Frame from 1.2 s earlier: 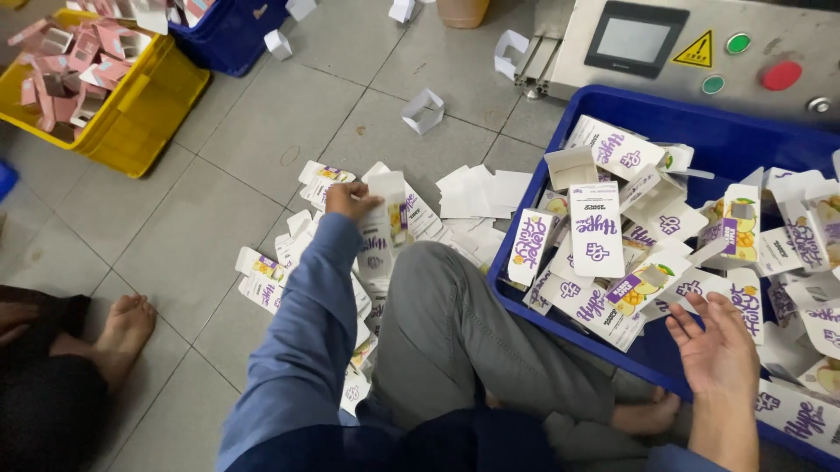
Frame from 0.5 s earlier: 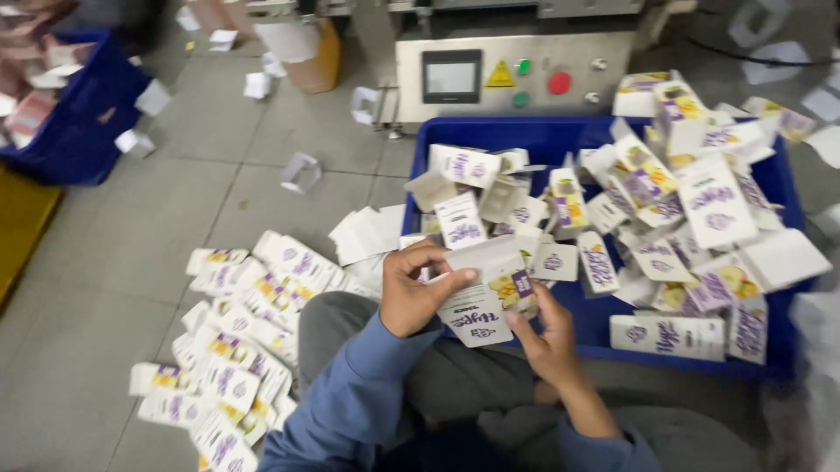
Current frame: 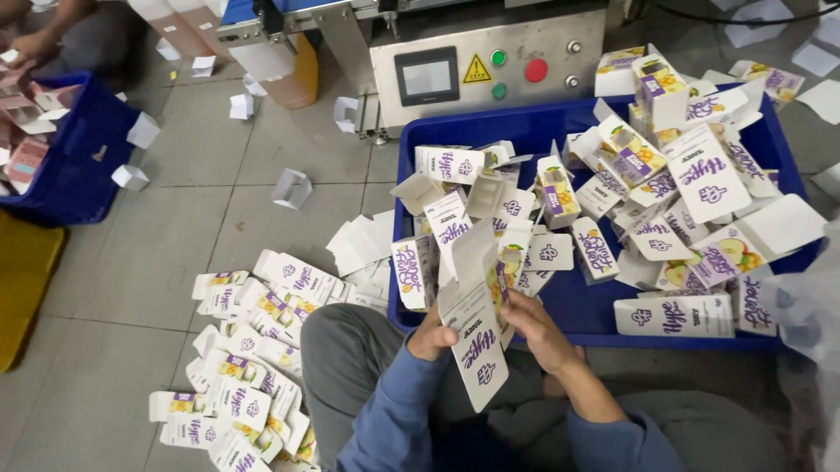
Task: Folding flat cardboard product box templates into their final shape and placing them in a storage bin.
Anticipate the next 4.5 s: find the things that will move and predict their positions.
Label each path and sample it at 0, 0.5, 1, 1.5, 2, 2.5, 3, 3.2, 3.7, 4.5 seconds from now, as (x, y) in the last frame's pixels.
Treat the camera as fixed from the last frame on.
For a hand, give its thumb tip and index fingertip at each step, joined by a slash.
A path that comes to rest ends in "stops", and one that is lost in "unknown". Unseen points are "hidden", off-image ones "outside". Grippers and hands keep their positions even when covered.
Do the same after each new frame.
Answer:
white and purple Hype juice carton: (475, 315) (484, 317) (496, 314) (500, 346) (494, 322) stops
left hand: (456, 338)/(471, 274) (472, 288)/(465, 292) (484, 307)/(464, 256) (485, 317)/(487, 298) (524, 350)/(457, 257) (508, 345)/(460, 260) (507, 348)/(449, 262) (508, 350)/(446, 264) (507, 357)/(449, 268) (516, 355)/(440, 266)
right hand: (503, 308)/(482, 299) (506, 298)/(502, 273) (513, 302)/(514, 262) (511, 317)/(521, 296) (505, 300)/(519, 282) (513, 289)/(510, 275) (515, 292)/(501, 279) (516, 293)/(501, 278) (501, 319)/(494, 285) (506, 314)/(505, 259)

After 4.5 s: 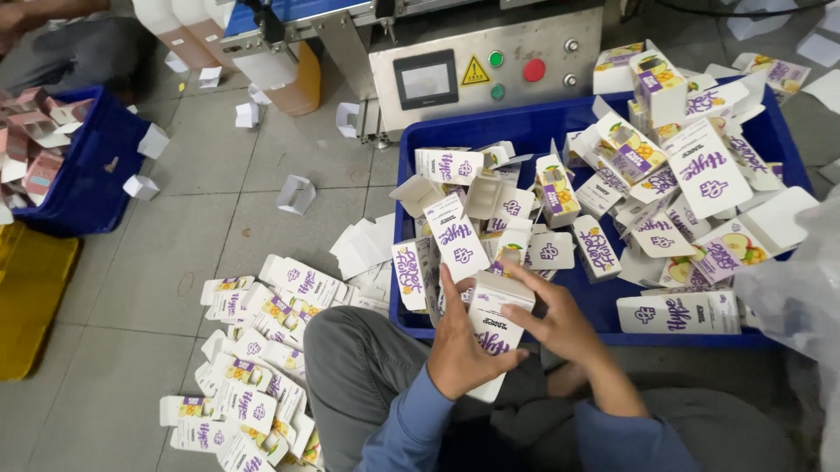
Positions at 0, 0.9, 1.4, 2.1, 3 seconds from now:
white and purple Hype juice carton: (497, 321) (599, 233) stops
white and purple Hype juice carton: (274, 313) (274, 313) (274, 313) (268, 310) (457, 283)
left hand: (518, 354)/(442, 267) (439, 290)/(423, 256) (290, 304)/(250, 302) (285, 311)/(276, 320) (475, 325)/(428, 267)
right hand: (508, 314)/(506, 258) (574, 256)/(571, 257) (573, 245)/(561, 267) (552, 254)/(542, 262) (476, 324)/(472, 287)

